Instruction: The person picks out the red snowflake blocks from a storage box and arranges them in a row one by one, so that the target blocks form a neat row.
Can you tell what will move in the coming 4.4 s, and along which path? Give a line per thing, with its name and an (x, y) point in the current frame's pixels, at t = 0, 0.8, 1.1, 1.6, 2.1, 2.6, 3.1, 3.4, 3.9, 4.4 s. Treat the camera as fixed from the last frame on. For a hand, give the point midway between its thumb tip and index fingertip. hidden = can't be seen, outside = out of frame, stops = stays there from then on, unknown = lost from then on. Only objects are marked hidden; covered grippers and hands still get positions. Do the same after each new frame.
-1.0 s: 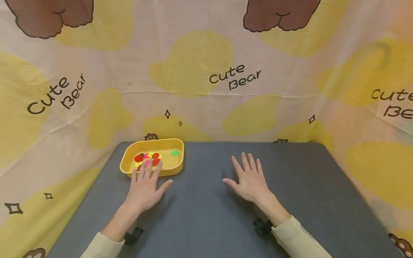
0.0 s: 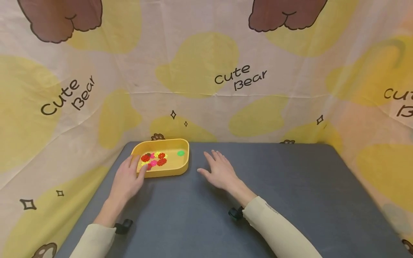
yellow plastic storage box: (161, 158) (160, 158) (160, 158) (162, 158) (173, 157) (190, 158) (210, 159) (220, 160) (229, 165) (230, 167)
left hand: (140, 162) (127, 160) (128, 160) (132, 162) (141, 161) (159, 161) (179, 162) (190, 162) (199, 167) (200, 169)
right hand: (199, 161) (182, 158) (181, 159) (183, 160) (195, 161) (214, 162) (235, 164) (246, 166) (255, 169) (257, 171)

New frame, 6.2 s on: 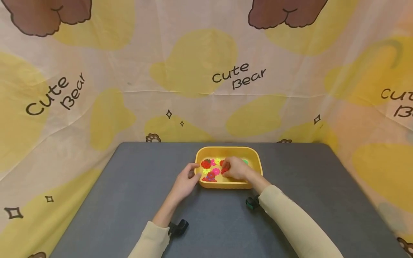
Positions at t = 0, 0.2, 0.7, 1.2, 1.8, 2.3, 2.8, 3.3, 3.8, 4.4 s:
red snowflake block: (225, 169) (224, 168) (225, 165) (235, 161) (266, 152) (270, 155) (268, 160) stops
right hand: (220, 173) (219, 171) (222, 166) (232, 161) (262, 151) (268, 156) (264, 161) (265, 161) (267, 156) (248, 152)

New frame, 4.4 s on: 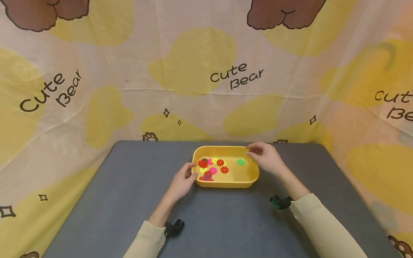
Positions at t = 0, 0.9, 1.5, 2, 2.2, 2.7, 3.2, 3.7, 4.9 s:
red snowflake block: (220, 163) (220, 163) (220, 162) (220, 163) (220, 163) (220, 163) (220, 162) (221, 162) (235, 161)
right hand: (245, 151) (221, 159) (217, 162) (216, 164) (217, 165) (216, 165) (215, 165) (216, 165) (232, 162)

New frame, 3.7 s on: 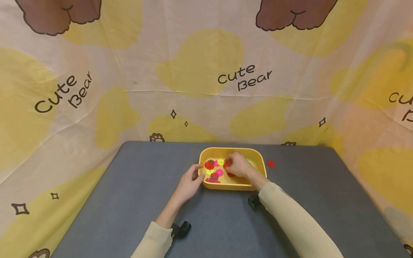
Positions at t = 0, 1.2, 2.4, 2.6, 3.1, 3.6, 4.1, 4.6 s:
red snowflake block: (228, 163) (242, 162) (281, 159) (280, 162) stops
right hand: (222, 166) (239, 164) (278, 160) (277, 163) (277, 164) (278, 161) (263, 154) (245, 158)

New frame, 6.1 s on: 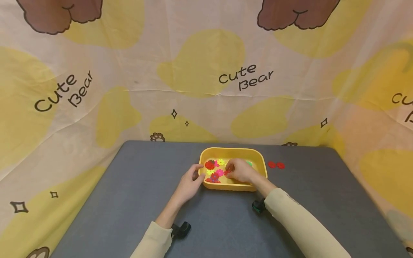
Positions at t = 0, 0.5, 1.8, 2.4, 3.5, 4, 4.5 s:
red snowflake block: (228, 173) (228, 171) (238, 163) (262, 157) (291, 164) stops
right hand: (224, 174) (224, 173) (234, 165) (258, 157) (288, 163) (286, 164) (284, 158)

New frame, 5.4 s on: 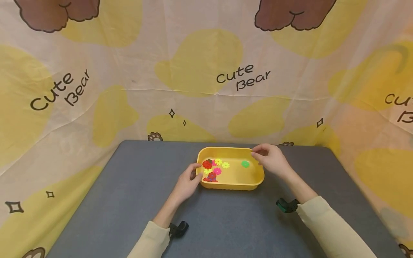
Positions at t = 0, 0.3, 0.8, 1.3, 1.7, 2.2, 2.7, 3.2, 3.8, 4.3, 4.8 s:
red snowflake block: (212, 176) (212, 176) (212, 176) (212, 176) (212, 175) (213, 174) (214, 172) (217, 169) (233, 170) (251, 170) (271, 164)
right hand: (249, 154) (237, 157) (218, 164) (209, 173) (207, 176) (208, 176) (208, 173) (213, 169) (230, 171) (248, 170) (268, 163)

